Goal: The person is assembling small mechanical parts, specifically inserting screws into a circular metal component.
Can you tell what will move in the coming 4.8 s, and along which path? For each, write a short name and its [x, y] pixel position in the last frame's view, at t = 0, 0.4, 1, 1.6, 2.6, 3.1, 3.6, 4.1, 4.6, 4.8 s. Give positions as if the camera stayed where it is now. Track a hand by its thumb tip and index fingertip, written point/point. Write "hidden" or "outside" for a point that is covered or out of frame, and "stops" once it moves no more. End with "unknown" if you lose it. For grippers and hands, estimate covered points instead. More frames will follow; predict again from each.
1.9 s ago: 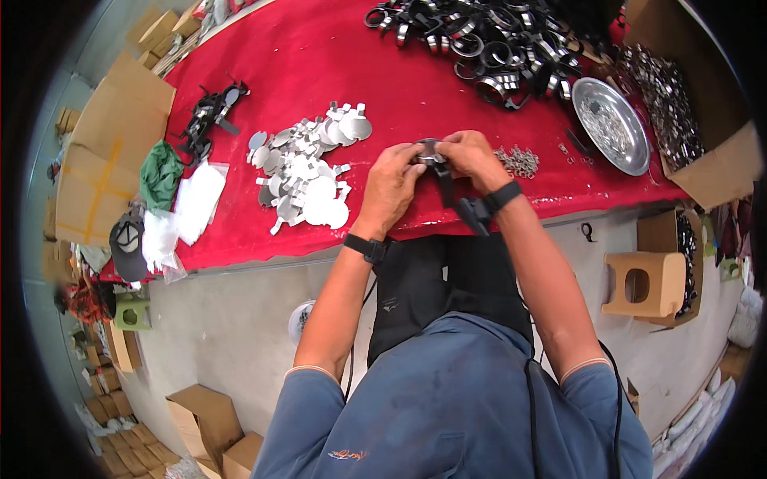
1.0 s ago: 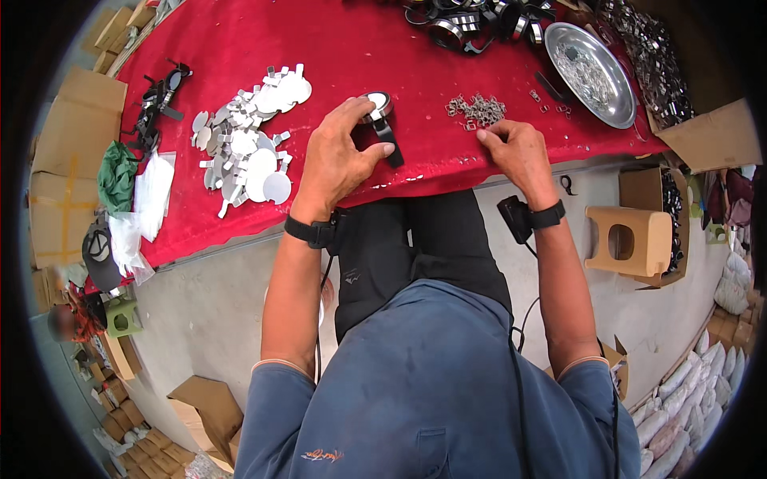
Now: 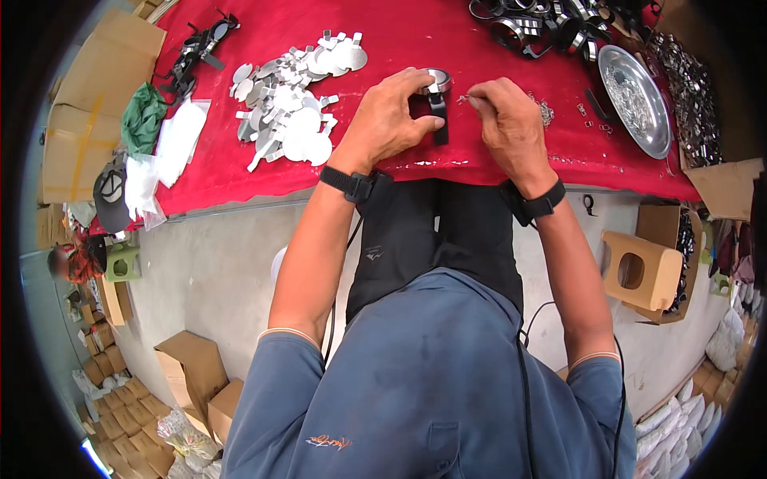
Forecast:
black handled ring with metal lid: [436, 91] [436, 91] [438, 93] [439, 92] [437, 92] [452, 91] [462, 90] [455, 90] [439, 88] [443, 93]
small wire spring: [463, 98] [441, 89] hidden hidden hidden hidden hidden hidden hidden hidden
left hand: [439, 119]/[434, 72] [434, 97]/[435, 76] [428, 94]/[432, 76] [428, 92]/[429, 78] [426, 95]/[431, 80] [440, 101]/[441, 98] [448, 97]/[448, 94] [444, 100]/[446, 98] [431, 100]/[427, 96] [434, 92]/[436, 77]
right hand: [477, 97]/[477, 94] [458, 94]/[448, 88] [448, 93]/[442, 88] [448, 111]/[448, 97] [632, 95]/[634, 93] [632, 107]/[635, 107] [633, 101]/[636, 100] [637, 79]/[638, 72] [488, 95]/[485, 84] [485, 95]/[480, 91]

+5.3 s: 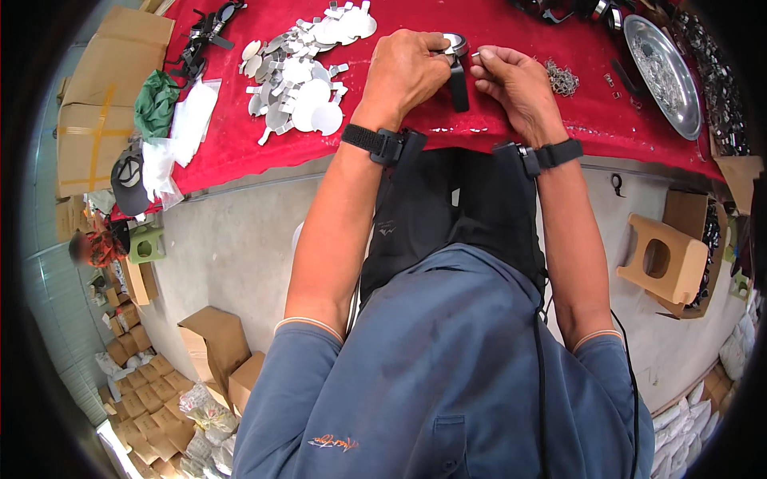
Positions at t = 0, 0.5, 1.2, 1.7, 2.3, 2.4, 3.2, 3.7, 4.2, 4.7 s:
right hand: [482, 50]/[476, 50] [465, 49]/[460, 52] [464, 49]/[459, 59] [461, 53]/[460, 56] [462, 67]/[462, 51] [474, 59]/[472, 53] [462, 57]/[460, 59] [465, 57]/[462, 60] [463, 75]/[458, 58] [550, 78]/[555, 57]

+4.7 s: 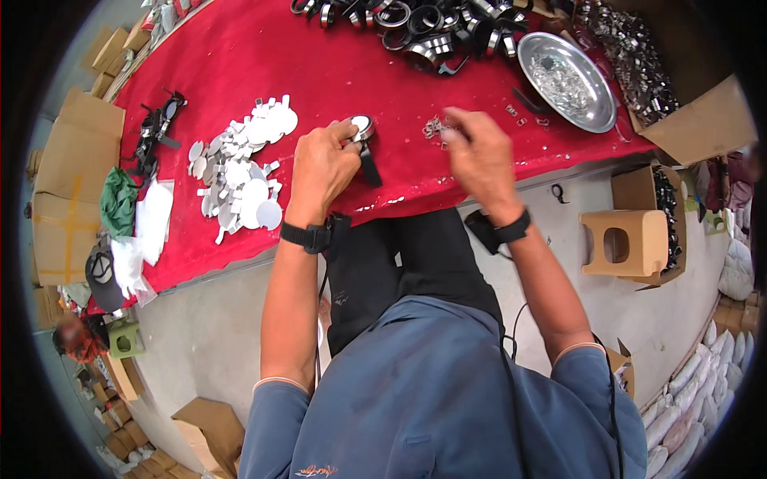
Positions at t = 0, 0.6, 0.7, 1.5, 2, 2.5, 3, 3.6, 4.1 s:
black handled ring with metal lid: [363, 137] [369, 134] [370, 135] [371, 134] [384, 127] [375, 130] [365, 137] [336, 147] [212, 158]
flat black tool: [527, 102] [521, 94] [520, 96] [380, 131] [391, 128] [378, 133] [412, 142] [398, 147] [374, 155]
left hand: [350, 146]/[352, 125] [358, 142]/[362, 130] [358, 142]/[363, 129] [379, 154]/[364, 121] [383, 141]/[375, 119] [392, 154]/[370, 121] [393, 171]/[360, 120] [356, 180]/[334, 130] [235, 175]/[207, 145]
right hand: [451, 132]/[452, 111] [525, 99]/[526, 99] [523, 99]/[524, 96] [384, 137]/[386, 127] [382, 134]/[398, 130] [388, 138]/[393, 135] [419, 143]/[413, 141] [404, 146]/[396, 141] [385, 156]/[375, 144]

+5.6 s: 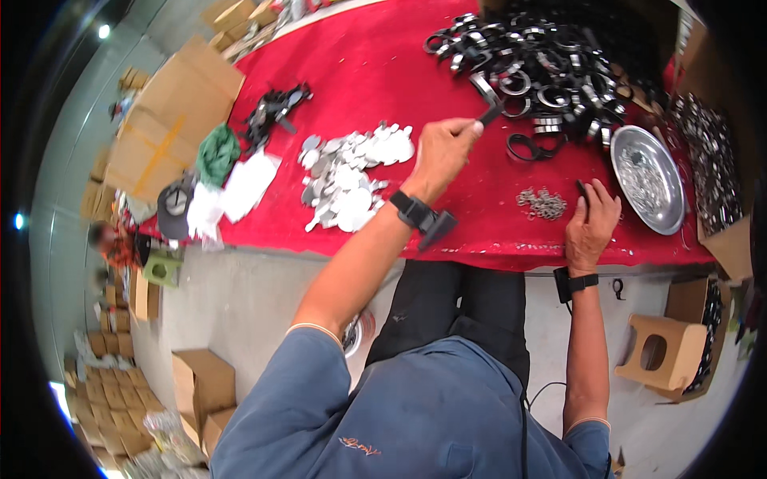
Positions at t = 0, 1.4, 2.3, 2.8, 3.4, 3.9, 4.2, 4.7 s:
black handled ring with chrome band: [487, 96] [467, 181] [473, 180] [476, 183] [480, 184] [481, 191] [462, 197] [458, 196]
round metal lid with tab: hidden [392, 226] [473, 171] [473, 175] [477, 176] [477, 178] [459, 186] [459, 186]
left hand: [483, 129]/[479, 128] [398, 231]/[388, 222] [470, 184]/[464, 166] [472, 187]/[467, 168] [472, 188]/[469, 169] [469, 195]/[470, 180] [448, 197]/[453, 183] [460, 222]/[454, 186]
right hand: [579, 198]/[585, 182] [479, 211]/[487, 193] [484, 179]/[487, 172] [486, 183]/[487, 176] [489, 187]/[491, 179] [493, 170]/[496, 182] [467, 181]/[471, 186] [481, 189]/[487, 192]

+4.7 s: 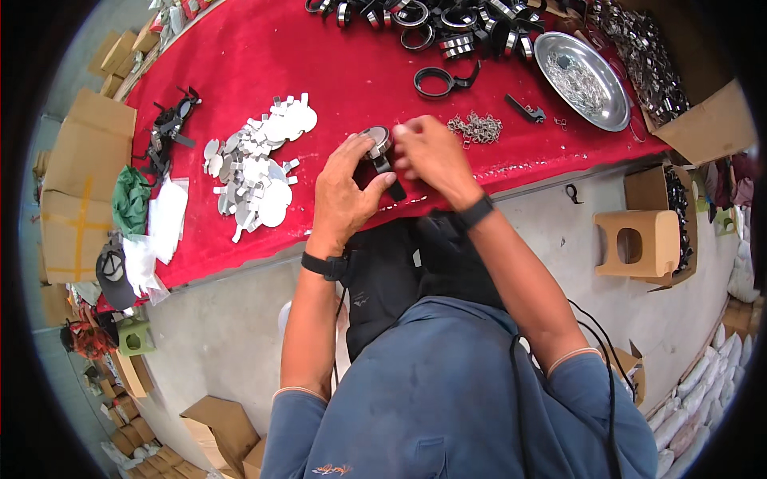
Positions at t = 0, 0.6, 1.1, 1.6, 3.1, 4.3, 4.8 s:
right hand: [402, 133]/[409, 134] [467, 144]/[475, 143] [489, 139]/[491, 138] [501, 128]/[500, 115] [396, 137]/[382, 128] [398, 139]/[386, 134] [400, 136]/[394, 122]

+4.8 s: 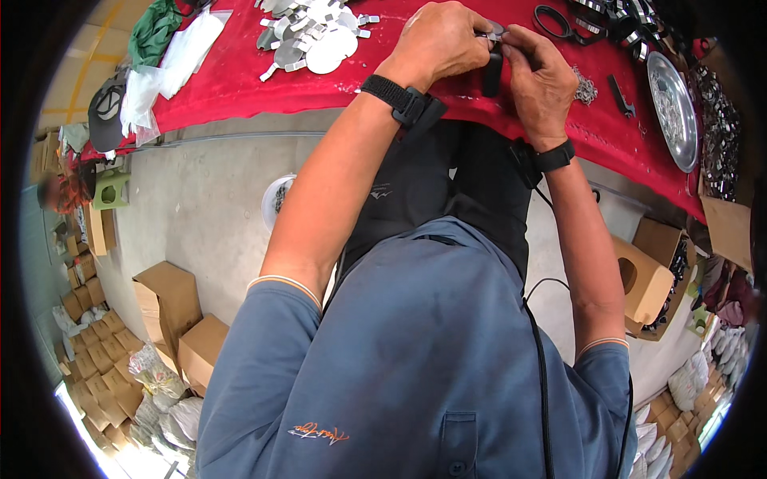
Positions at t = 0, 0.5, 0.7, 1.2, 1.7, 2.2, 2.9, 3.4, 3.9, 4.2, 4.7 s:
black handled ring with chrome band: [494, 46] [492, 44] [489, 44] [480, 44] [500, 51] [498, 39] [491, 44] [495, 50] [499, 41] [500, 43] [506, 56]
left hand: [494, 34]/[496, 31] [480, 42]/[484, 29] [476, 42]/[482, 28] [467, 47]/[479, 32] [493, 50]/[492, 43] [497, 29]/[488, 34] [473, 46]/[478, 45] [484, 40]/[487, 36] [489, 31]/[489, 29] [489, 33]/[485, 30] [489, 46]/[489, 41]
right hand: [508, 45]/[511, 28] [548, 84]/[553, 68] [600, 105]/[608, 92] [673, 123]/[676, 117] [657, 99]/[658, 98] [683, 86]/[687, 83] [526, 70]/[520, 64] [533, 58]/[527, 57] [529, 51]/[527, 46] [534, 53]/[527, 51] [536, 69]/[530, 55]

